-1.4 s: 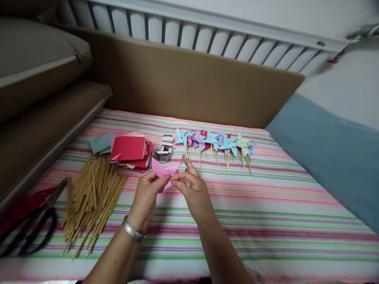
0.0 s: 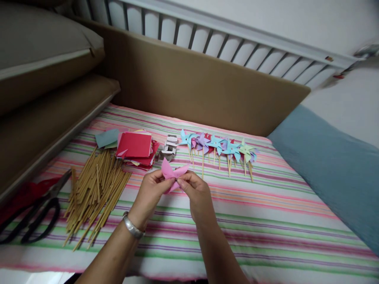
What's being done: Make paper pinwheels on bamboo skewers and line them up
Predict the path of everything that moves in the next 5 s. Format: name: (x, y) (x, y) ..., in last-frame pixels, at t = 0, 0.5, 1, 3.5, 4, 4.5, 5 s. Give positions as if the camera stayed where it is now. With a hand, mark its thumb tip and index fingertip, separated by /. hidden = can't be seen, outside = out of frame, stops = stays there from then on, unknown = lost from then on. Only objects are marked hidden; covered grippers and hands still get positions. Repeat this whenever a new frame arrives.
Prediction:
pink paper pinwheel: (174, 175) (176, 176) (177, 178) (115, 221) (135, 178) (184, 193) (181, 192)
bamboo skewer: hidden hidden hidden hidden (172, 195) (188, 185) (189, 187)
left hand: (177, 178)/(176, 180) (179, 177)/(180, 174) (180, 179)/(180, 176) (110, 228)/(115, 213) (136, 180)/(137, 176) (178, 188)/(182, 187) (174, 184)/(176, 184)

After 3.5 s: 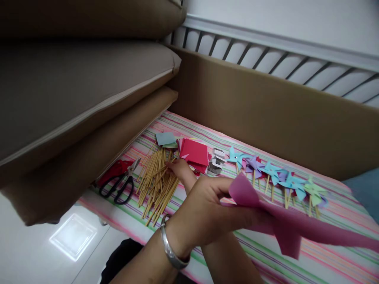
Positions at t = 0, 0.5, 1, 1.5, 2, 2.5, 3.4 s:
pink paper pinwheel: (278, 219) (236, 185) (278, 216) (275, 214) (272, 213) (272, 212) (267, 211)
bamboo skewer: hidden (244, 211) (266, 207) (269, 210) (267, 209) (268, 210) (261, 206)
left hand: (280, 224)/(267, 212) (233, 187)/(231, 183) (261, 207)/(266, 207) (257, 202)/(258, 202) (259, 201)/(255, 201) (256, 200)/(255, 202) (248, 197)/(253, 201)

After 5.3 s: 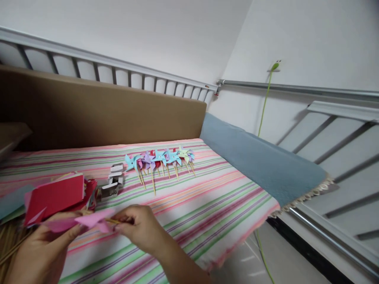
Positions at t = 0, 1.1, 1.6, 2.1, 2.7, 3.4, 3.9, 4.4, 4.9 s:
pink paper pinwheel: (88, 222) (206, 156) (202, 156) (198, 156) stops
bamboo skewer: (113, 222) (209, 168) (205, 166) (202, 165) stops
red paper square: (56, 197) (56, 197) (56, 197) (56, 197) (56, 197) (60, 197) (108, 192) (127, 200) (122, 197)
right hand: (116, 226)/(109, 221) (210, 172)/(210, 172) unknown

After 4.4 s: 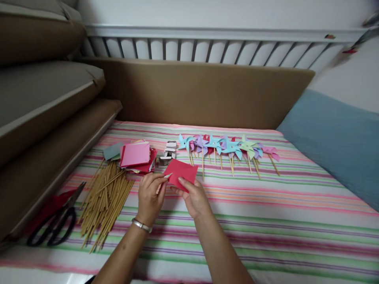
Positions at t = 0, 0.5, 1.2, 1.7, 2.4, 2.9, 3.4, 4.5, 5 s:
red paper square: (181, 174) (176, 170) (176, 171) (177, 171) (179, 170) (179, 171) (173, 173) (165, 182) (156, 173)
left hand: (166, 182)/(169, 180) (169, 181)/(163, 170) (167, 182)/(165, 174) (170, 185)/(171, 175) (170, 185)/(168, 173) (164, 183)/(166, 177) (163, 180)/(163, 178) (164, 183)/(164, 180) (156, 175)/(154, 172)
right hand: (181, 176)/(180, 172) (173, 181)/(176, 175) (173, 181)/(176, 177) (173, 181)/(176, 176) (176, 179)/(178, 174) (175, 180)/(178, 176) (169, 183)/(172, 177) (173, 186)/(173, 174) (165, 184)/(165, 185)

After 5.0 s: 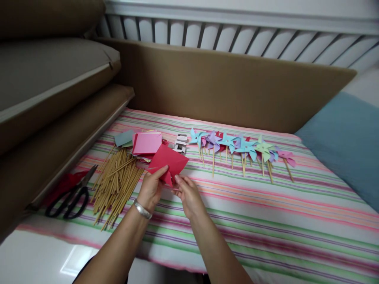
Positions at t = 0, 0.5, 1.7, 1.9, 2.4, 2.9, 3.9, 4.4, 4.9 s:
red paper square: (168, 164) (164, 166) (173, 169) (174, 169) (174, 170) (177, 179) (163, 170) (171, 173) (172, 173)
left hand: (169, 166)/(166, 162) (169, 166)/(165, 164) (176, 173)/(175, 171) (177, 174)/(177, 172) (180, 176)/(179, 169) (178, 182)/(179, 177) (164, 170)/(162, 170) (173, 179)/(172, 178) (177, 179)/(176, 176)
right hand: (176, 175)/(176, 177) (173, 178)/(174, 181) (176, 176)/(175, 177) (178, 175)/(177, 177) (179, 175)/(179, 178) (183, 178)/(185, 166) (179, 181)/(172, 180) (175, 180)/(175, 180) (177, 180)/(176, 180)

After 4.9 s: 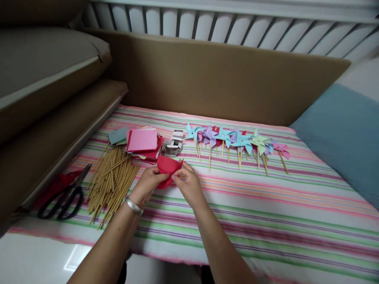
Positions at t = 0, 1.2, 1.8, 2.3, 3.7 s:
red paper square: (168, 170) (178, 190) (180, 172) (167, 170) (170, 174)
left hand: (173, 175)/(171, 172) (175, 194)/(177, 189) (179, 174)/(179, 173) (167, 168)/(164, 167) (170, 177)/(168, 175)
right hand: (173, 176)/(172, 176) (178, 191)/(179, 189) (180, 170)/(180, 168) (179, 169)/(179, 165) (172, 175)/(172, 176)

